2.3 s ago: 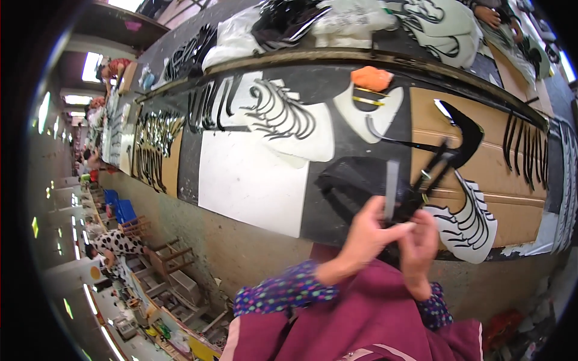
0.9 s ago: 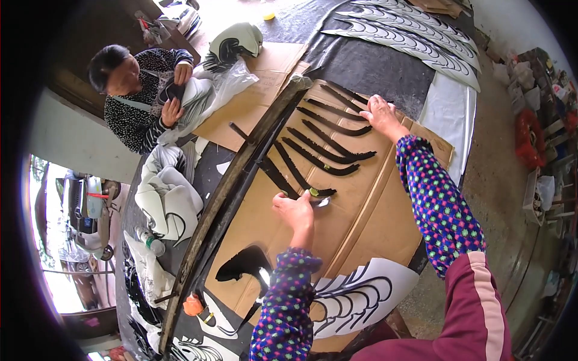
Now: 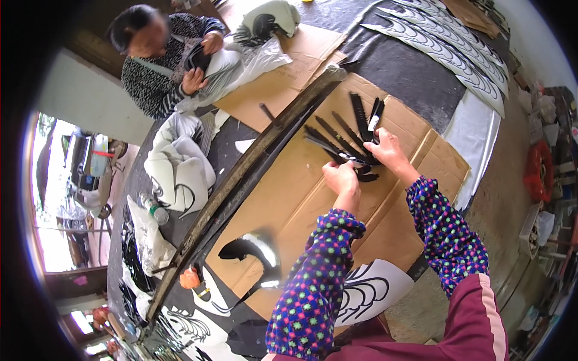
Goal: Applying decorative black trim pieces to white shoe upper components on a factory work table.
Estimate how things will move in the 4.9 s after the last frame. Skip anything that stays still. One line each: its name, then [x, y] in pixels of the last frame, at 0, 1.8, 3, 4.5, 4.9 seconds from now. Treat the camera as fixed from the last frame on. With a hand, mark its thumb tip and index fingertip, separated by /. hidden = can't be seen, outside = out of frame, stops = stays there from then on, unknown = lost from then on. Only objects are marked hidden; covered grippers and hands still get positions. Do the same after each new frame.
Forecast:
bunch of thin black trim strips: [350, 140] outside stops
black bag with strap: [247, 348] [247, 348] [247, 348] outside outside
left hand: [349, 161]/[336, 161] outside [319, 346]/[326, 344] outside outside/[282, 359]
right hand: [366, 143]/[377, 134] outside outside [249, 336]/[248, 333] outside

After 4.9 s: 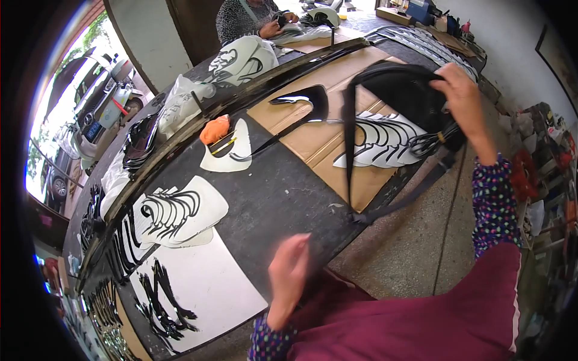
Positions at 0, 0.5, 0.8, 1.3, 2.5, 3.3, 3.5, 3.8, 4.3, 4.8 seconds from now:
black bag with strap: [411, 97] [497, 145] [496, 174] [479, 144] [381, 110] stops
fanned stack of white shoe uppers: [384, 142] [384, 141] [383, 141] [358, 166] [316, 193] [310, 195] stops
glossy black curved piece with long tail: [316, 99] [316, 99] [316, 99] [316, 99] [316, 99] [319, 101] [319, 70] [175, 63] [111, 99] [135, 146]
left hand: [304, 248]/[304, 238] [372, 170]/[386, 156] [369, 168]/[387, 162] [328, 200]/[351, 195] [292, 242]/[303, 225] [219, 298]/[216, 285] [219, 295]/[214, 285] [219, 294]/[213, 283] [228, 303]/[219, 287] [230, 305]/[222, 289]
right hand: [432, 84]/[437, 78] [517, 138]/[521, 138] [517, 168]/[521, 167] [496, 135]/[500, 132] [314, 87]/[315, 75] [329, 88]/[330, 78] [333, 52]/[328, 43] [207, 31]/[200, 28] [129, 78]/[133, 77] [144, 136]/[149, 121]

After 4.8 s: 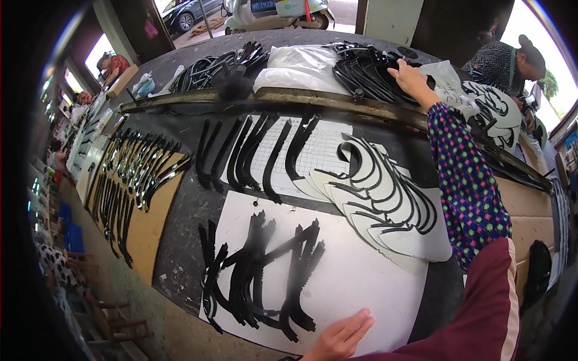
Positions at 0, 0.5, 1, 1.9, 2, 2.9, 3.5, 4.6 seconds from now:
wide black V-shaped shoe piece: hidden hidden hidden [426, 216] [425, 214] [427, 305] [439, 303] [427, 272]
thin curved black trim strip: hidden hidden hidden [292, 264] [289, 255] [329, 305] [319, 307] [314, 306]
thin curved black trim strip: hidden hidden hidden hidden hidden [333, 314] [313, 328] [303, 326]
left hand: [352, 334]/[367, 319] [355, 335]/[369, 317] [350, 325]/[359, 322] [299, 280]/[294, 275] [300, 266]/[294, 265] [332, 316]/[337, 310] [340, 331]/[337, 328] [342, 320]/[359, 309]
right hand: [389, 72]/[402, 65] [359, 66]/[377, 58] [409, 218]/[414, 203] [413, 241]/[416, 229] [420, 235]/[420, 227] [416, 305]/[424, 297] [405, 328]/[412, 319] [391, 313]/[395, 305]

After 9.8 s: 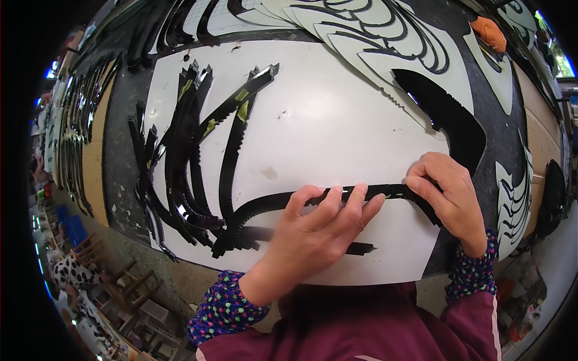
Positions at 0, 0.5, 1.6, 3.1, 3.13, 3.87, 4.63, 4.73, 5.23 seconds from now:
wide black V-shaped shoe piece: [463, 134] [462, 132] [467, 139] [470, 148] [470, 148] hidden hidden hidden hidden
thin curved black trim strip: [298, 198] [297, 199] [297, 192] [270, 191] [274, 187] [361, 148] hidden hidden hidden
thin curved black trim strip: [275, 235] [275, 235] [275, 235] [275, 235] [275, 235] [275, 235] [271, 234] [273, 234] [316, 246]
left hand: [342, 215]/[373, 196] [345, 217]/[374, 197] [349, 208]/[376, 181] [298, 214]/[320, 195] [298, 214]/[320, 195] [310, 228]/[327, 217] [328, 251]/[341, 236] [326, 254]/[339, 239] [366, 237]/[379, 225]
right hand: [413, 180]/[419, 181] [412, 181]/[418, 182] [408, 177]/[415, 173] [358, 115]/[353, 88] [369, 106]/[366, 81] unknown

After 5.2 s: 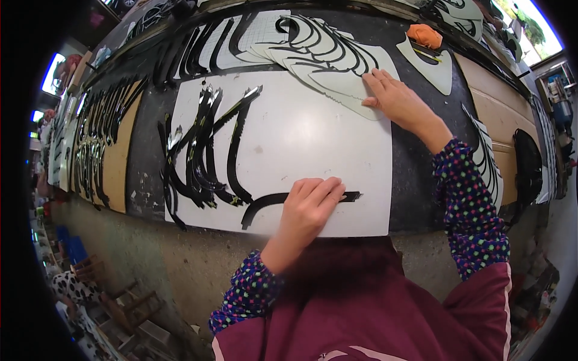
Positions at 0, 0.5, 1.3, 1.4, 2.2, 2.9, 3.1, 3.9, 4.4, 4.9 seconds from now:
wide black V-shaped shoe piece: [375, 77] [436, 80] [412, 146] [410, 146] [403, 143] stops
thin curved black trim strip: [291, 197] [277, 200] [283, 173] [283, 174] [287, 171] [288, 170] [285, 171] [281, 174] stops
left hand: [333, 200]/[339, 185] [310, 204]/[323, 187] [310, 204]/[322, 188] [310, 205]/[322, 188] [314, 207]/[331, 185] [311, 208]/[327, 187] [310, 206]/[326, 188] stops
right hand: [366, 98]/[370, 74] [469, 56]/[467, 39] [378, 189]/[382, 178] [377, 189]/[380, 178] [359, 190]/[362, 184] [359, 195]/[359, 185] [356, 203]/[348, 179] [354, 197]/[357, 166] [350, 210]/[348, 177] [332, 215]/[346, 176]

